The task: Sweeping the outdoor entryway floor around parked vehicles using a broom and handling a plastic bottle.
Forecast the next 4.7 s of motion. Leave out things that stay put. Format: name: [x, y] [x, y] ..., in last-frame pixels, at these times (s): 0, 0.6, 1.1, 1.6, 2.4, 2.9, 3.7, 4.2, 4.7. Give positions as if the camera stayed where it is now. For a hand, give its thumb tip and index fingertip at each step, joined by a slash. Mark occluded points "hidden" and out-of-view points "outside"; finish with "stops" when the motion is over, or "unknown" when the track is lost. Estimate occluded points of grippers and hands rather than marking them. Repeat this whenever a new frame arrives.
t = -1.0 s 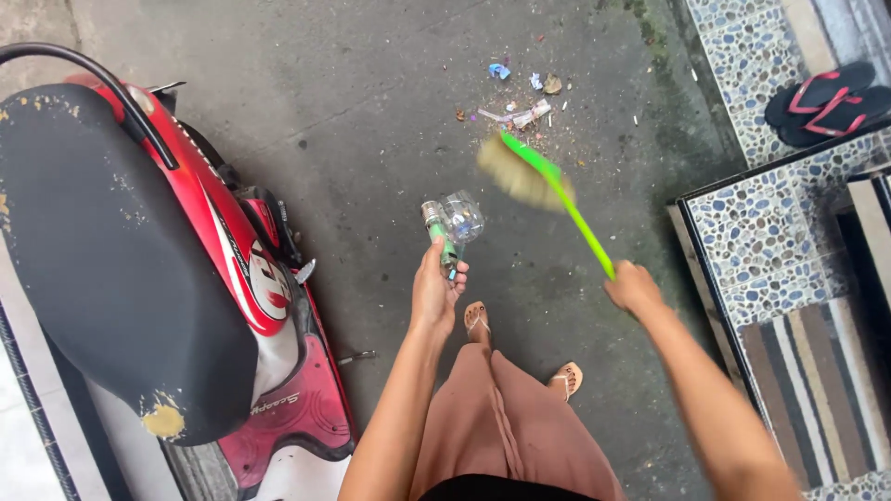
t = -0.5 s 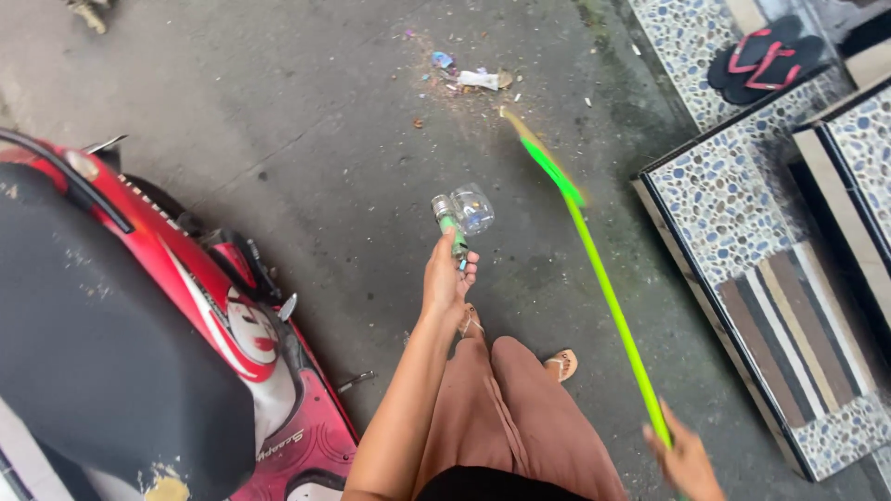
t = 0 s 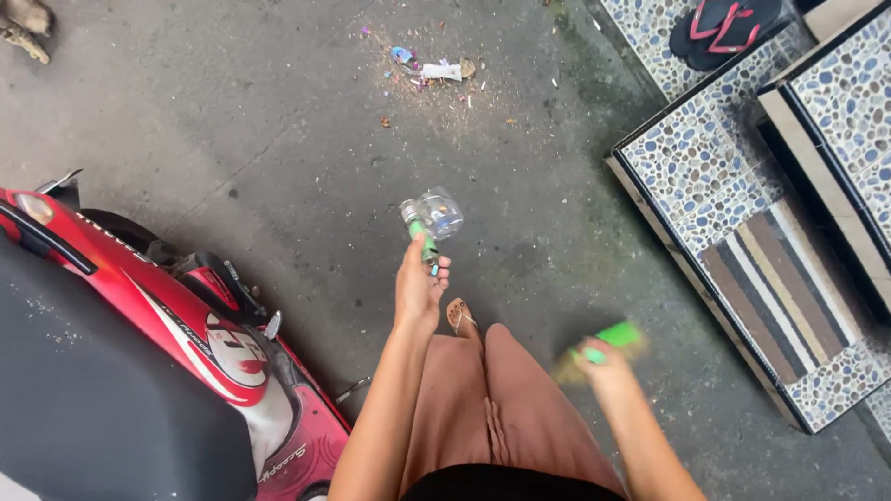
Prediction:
green broom: [604, 348] [594, 278] [631, 288] [552, 76] [603, 60] outside outside [484, 133] outside
small green-labelled bottle and clear plastic cup: [430, 223] [441, 207] [421, 154] [422, 72] [416, 49] [402, 59] [384, 24] outside outside
small pile of litter: [434, 70] [434, 70] [434, 70] [434, 70] [434, 70] [434, 70] outside outside outside
left hand: [418, 236]/[436, 248] [428, 220]/[443, 230] [409, 167]/[423, 176] [408, 81]/[425, 98] [401, 56]/[419, 74] [389, 66]/[407, 84] [369, 33]/[389, 53] outside/[290, 3] outside
right hand: [575, 357]/[580, 345] [601, 415]/[600, 409] [575, 287]/[571, 287] [533, 213]/[546, 200] [545, 166]/[550, 161] [536, 66]/[537, 73] [471, 98]/[472, 94] [453, 174]/[455, 177] [345, 66]/[356, 64]

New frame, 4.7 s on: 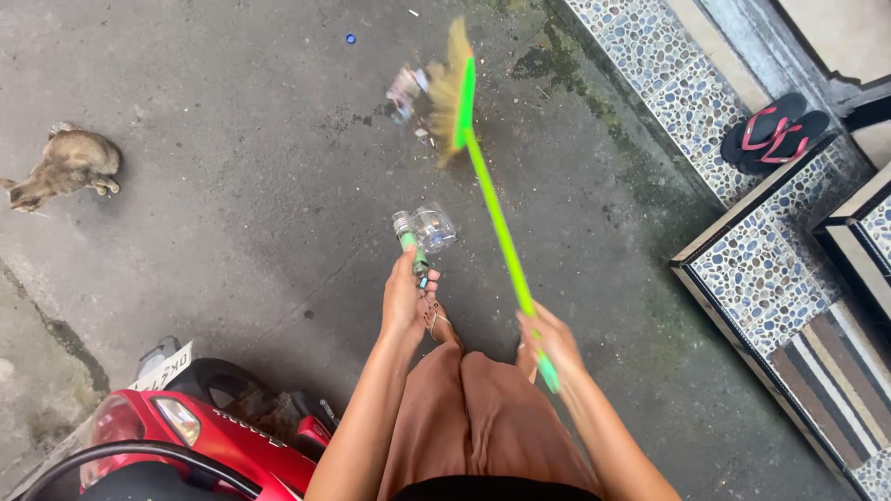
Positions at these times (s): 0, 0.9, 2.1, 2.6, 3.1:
green broom: [486, 184] [468, 175] [529, 272] [402, 261] [486, 264]
small green-labelled bottle and clear plastic cup: [422, 234] [406, 223] [387, 233] [362, 236] [342, 236]
small pile of litter: [412, 95] [353, 62] stops
left hand: [410, 247]/[426, 252] [393, 234]/[411, 238] [375, 246]/[394, 250] [352, 248]/[371, 251] [331, 251]/[353, 253]
right hand: [522, 317]/[519, 300] [515, 315]/[516, 297] [528, 398]/[527, 393] [439, 342]/[446, 339] [478, 340]/[476, 341]

